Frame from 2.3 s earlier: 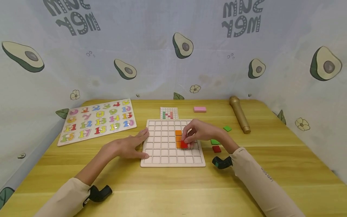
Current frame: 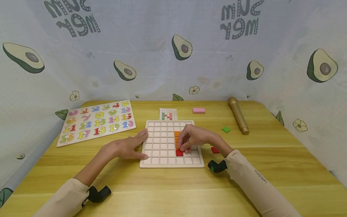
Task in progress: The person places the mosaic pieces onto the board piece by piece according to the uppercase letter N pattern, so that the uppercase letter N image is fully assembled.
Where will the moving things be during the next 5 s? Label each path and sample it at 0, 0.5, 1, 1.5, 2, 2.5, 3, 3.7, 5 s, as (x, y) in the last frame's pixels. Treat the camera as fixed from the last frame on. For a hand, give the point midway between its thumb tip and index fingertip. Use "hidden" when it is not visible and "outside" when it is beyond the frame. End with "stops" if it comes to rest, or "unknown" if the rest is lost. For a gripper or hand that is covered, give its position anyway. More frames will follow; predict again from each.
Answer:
red square mosaic tile: (209, 138) (209, 138) (209, 138) (209, 138) (209, 138) (208, 137) (207, 136) (206, 136) (185, 140)
right hand: (186, 152) (189, 147) (198, 141) (213, 136) (216, 137) (215, 138) (214, 138) (214, 136) (191, 138)

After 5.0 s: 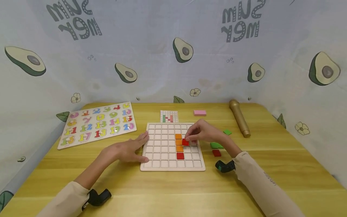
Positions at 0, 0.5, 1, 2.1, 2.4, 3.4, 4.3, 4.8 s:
red square mosaic tile: (185, 142) (180, 145) (174, 146) (172, 147) stops
right hand: (192, 140) (186, 143) (181, 145) (178, 146) (178, 147) (178, 145) (206, 146) (218, 149)

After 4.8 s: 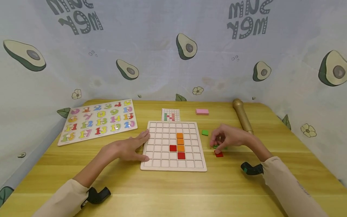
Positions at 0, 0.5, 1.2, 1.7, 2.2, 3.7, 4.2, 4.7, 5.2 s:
red square mosaic tile: (219, 154) (218, 154) (217, 152) (201, 138) (182, 132) (167, 137) (166, 140) stops
right hand: (221, 151) (225, 154) (224, 153) (210, 140) (188, 132) (174, 137) (172, 139) stops

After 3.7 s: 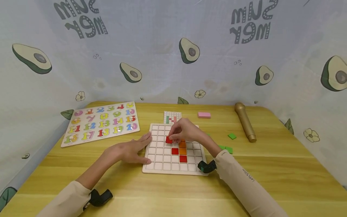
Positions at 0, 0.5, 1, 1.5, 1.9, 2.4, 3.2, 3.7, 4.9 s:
right hand: (175, 140) (174, 142) (174, 143) (173, 144) (173, 145) (173, 146) (200, 130) (212, 135) (213, 136)

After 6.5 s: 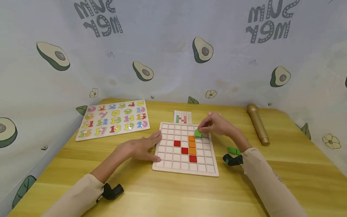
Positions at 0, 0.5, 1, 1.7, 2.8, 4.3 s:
green square mosaic tile: (198, 133) (187, 135) (179, 136) (170, 137) stops
right hand: (205, 131) (194, 133) (185, 134) (177, 135) (177, 136) (245, 136)

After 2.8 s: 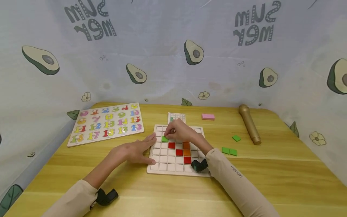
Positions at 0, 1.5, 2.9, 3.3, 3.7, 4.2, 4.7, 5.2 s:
green square mosaic tile: (236, 138) (236, 138) (232, 138) (229, 138) (225, 137) (221, 137) (193, 136) (175, 136)
right hand: (171, 138) (237, 136) (239, 139) (236, 138) (233, 139) (227, 136) (199, 135) (182, 135)

